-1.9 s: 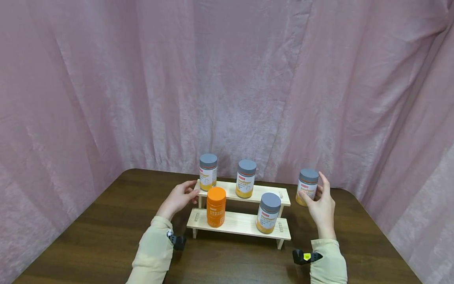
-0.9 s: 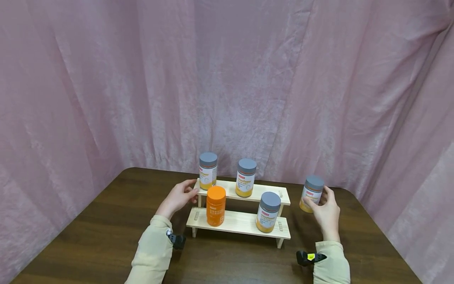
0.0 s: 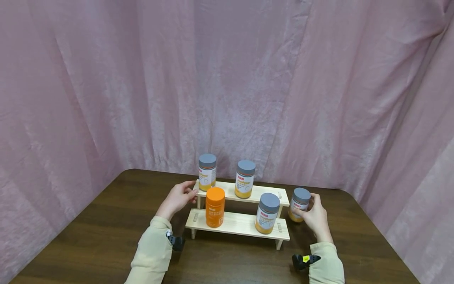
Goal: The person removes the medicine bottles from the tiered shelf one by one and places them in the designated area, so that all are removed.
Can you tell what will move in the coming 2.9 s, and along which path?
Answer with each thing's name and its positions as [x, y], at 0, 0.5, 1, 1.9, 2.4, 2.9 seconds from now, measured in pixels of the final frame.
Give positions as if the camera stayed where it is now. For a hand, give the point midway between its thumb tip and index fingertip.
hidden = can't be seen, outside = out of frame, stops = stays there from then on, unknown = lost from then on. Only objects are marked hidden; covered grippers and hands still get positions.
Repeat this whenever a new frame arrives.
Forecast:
right hand: [298, 202] [300, 205] [303, 198] [297, 180] [293, 173] [275, 173]

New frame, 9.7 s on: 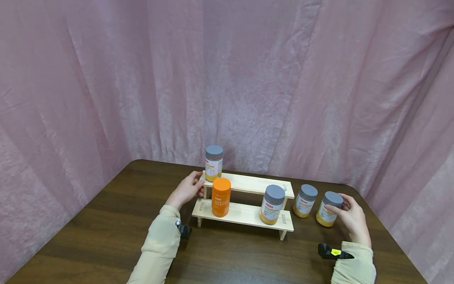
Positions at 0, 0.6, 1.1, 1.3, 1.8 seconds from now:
right hand: [328, 199] [330, 197] [330, 195] [329, 193] [331, 180]

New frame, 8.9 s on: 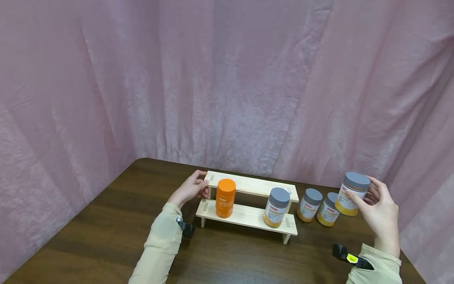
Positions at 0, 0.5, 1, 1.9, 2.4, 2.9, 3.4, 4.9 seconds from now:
gray-lidded white and yellow medicine bottle: [352, 194] [363, 207] [360, 216] [354, 223] [355, 221] [355, 219] stops
right hand: [352, 183] [365, 196] [362, 205] [356, 210] [358, 211] [360, 212] [359, 209] [333, 182]

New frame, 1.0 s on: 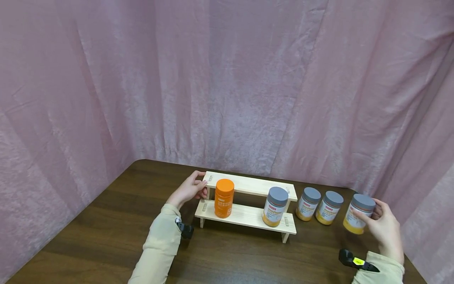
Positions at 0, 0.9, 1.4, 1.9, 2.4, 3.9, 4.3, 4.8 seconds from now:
gray-lidded white and yellow medicine bottle: [358, 214] [352, 221] [353, 219] [353, 217] stops
right hand: [359, 203] [354, 208] [357, 209] [358, 210] [357, 208] [331, 180] [294, 183] [273, 194]

